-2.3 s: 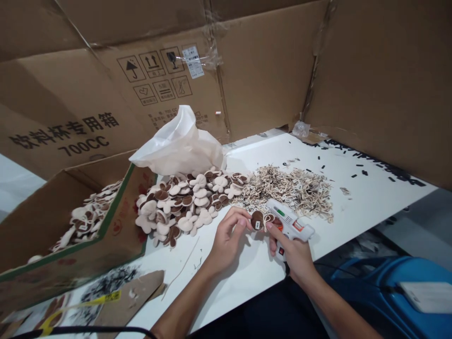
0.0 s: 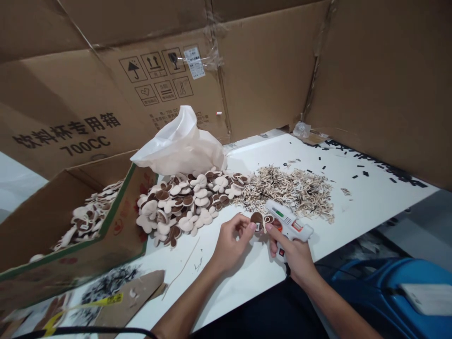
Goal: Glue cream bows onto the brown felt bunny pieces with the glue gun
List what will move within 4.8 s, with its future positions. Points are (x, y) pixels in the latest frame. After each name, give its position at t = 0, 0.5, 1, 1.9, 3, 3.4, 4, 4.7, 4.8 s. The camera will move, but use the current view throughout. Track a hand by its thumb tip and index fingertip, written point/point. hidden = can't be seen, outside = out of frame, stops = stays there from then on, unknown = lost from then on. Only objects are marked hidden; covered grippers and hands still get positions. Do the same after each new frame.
left hand: (254, 224)/(253, 230) (254, 225)/(251, 238) (252, 224)/(251, 238) (240, 217)/(243, 240) (221, 215)/(250, 223) (255, 225)/(252, 233) (256, 225)/(249, 240) (259, 230)/(251, 241) (262, 232)/(255, 240)

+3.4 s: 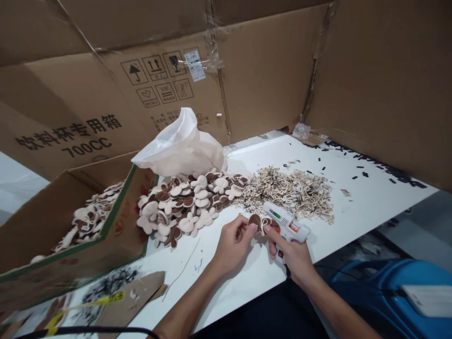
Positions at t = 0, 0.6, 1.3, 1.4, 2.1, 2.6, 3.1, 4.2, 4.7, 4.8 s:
brown felt bunny with bow and small label: (257, 223) (254, 227) (257, 225) (259, 225) (262, 221) (263, 221) (263, 221) (257, 227) (243, 220) (240, 216)
left hand: (255, 226)/(252, 233) (256, 226)/(250, 241) (259, 231)/(251, 242) (262, 233)/(255, 241) (240, 215)/(237, 234) (232, 211)/(236, 223) (230, 211)/(228, 229) (246, 223)/(245, 215) (243, 220)/(240, 211) (239, 218)/(235, 208)
right hand: (267, 225)/(266, 235) (263, 229)/(264, 239) (266, 226)/(267, 239) (266, 226)/(268, 235) (269, 224)/(272, 228) (269, 224)/(272, 228) (270, 224)/(273, 228) (265, 228)/(266, 233) (266, 228)/(263, 227) (265, 228)/(264, 227)

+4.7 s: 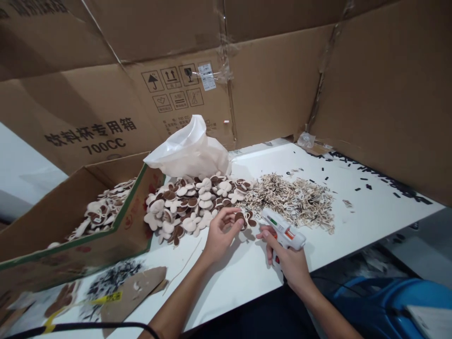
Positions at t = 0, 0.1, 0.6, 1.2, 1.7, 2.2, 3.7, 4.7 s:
white hot glue gun: (284, 233) (283, 231) (282, 235) (283, 240) (283, 239) (272, 235) stops
brown felt bunny with bow and small label: (244, 220) (241, 217) (230, 210) hidden hidden hidden hidden hidden
brown felt bunny piece: hidden hidden hidden hidden (218, 207) (219, 207) (236, 213) (238, 214)
left hand: (244, 220)/(241, 212) (241, 218)/(237, 209) (227, 213)/(229, 210) (119, 201)/(112, 198) (205, 203)/(206, 195) (219, 210)/(220, 209) (239, 219)/(233, 214) (239, 220)/(236, 214)
right hand: (265, 229)/(263, 229) (265, 229)/(263, 229) (263, 233)/(262, 234) (266, 236)/(258, 242) (267, 239)/(264, 247) (260, 241)/(258, 241) (259, 240)/(259, 258) (260, 242)/(261, 260)

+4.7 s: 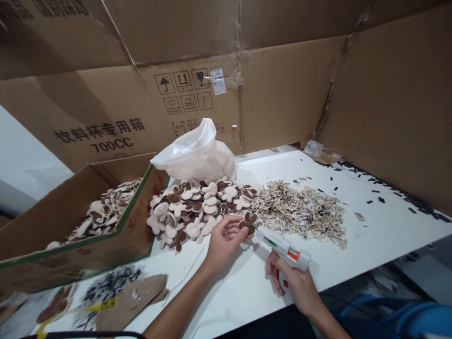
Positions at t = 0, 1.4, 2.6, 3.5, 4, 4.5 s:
white hot glue gun: (285, 250) (284, 248) (303, 242) (306, 240) (305, 241) (295, 238)
brown felt bunny piece: (248, 223) (245, 222) (271, 236) (274, 234) (274, 235) (266, 238)
small cream bow: hidden hidden hidden (240, 219) (248, 229) (249, 226)
left hand: (249, 229)/(245, 222) (245, 225)/(241, 219) (258, 238)/(258, 232) (239, 222)/(238, 224) (250, 228)/(246, 228) (252, 231)/(246, 225)
right hand: (271, 254)/(271, 275) (269, 252)/(267, 262) (277, 242)/(278, 242) (281, 241)/(281, 237) (280, 240)/(282, 239) (273, 239)/(276, 241)

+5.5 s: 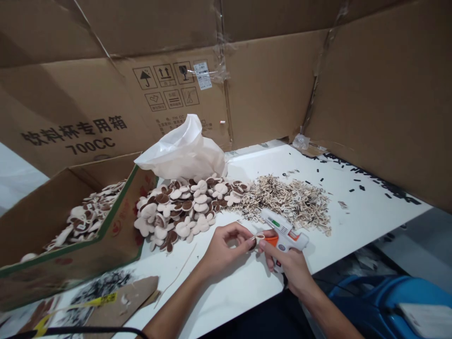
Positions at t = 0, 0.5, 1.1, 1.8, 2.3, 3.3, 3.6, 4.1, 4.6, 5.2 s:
white hot glue gun: (285, 234) (284, 232) (281, 233) (282, 233) (281, 233) (278, 234) (278, 234) (279, 232) (278, 232) (276, 235)
left hand: (256, 243)/(253, 241) (262, 246)/(258, 246) (257, 241)/(257, 246) (255, 243)/(255, 233) (257, 244)/(258, 245) (250, 244)/(251, 248) (248, 244)/(250, 247) (256, 249)/(255, 244) (252, 245)/(255, 247) (255, 249)/(248, 258)
right hand: (262, 240)/(269, 259) (260, 240)/(261, 243) (259, 241)/(261, 243) (260, 240)/(260, 247) (260, 239)/(263, 254) (258, 241)/(260, 248) (259, 240)/(261, 250) (260, 238)/(264, 250) (257, 242)/(260, 246) (258, 243)/(261, 253)

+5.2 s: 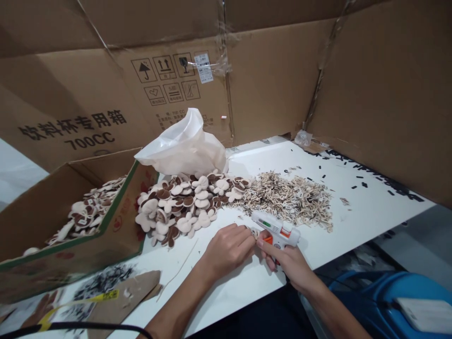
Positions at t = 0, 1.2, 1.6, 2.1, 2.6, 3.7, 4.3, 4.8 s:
left hand: (257, 244)/(250, 253) (246, 235)/(244, 247) (248, 237)/(249, 241) (253, 241)/(258, 233) (252, 239)/(255, 242) (145, 248)/(150, 241) (96, 274)/(97, 273) (135, 257)/(132, 262)

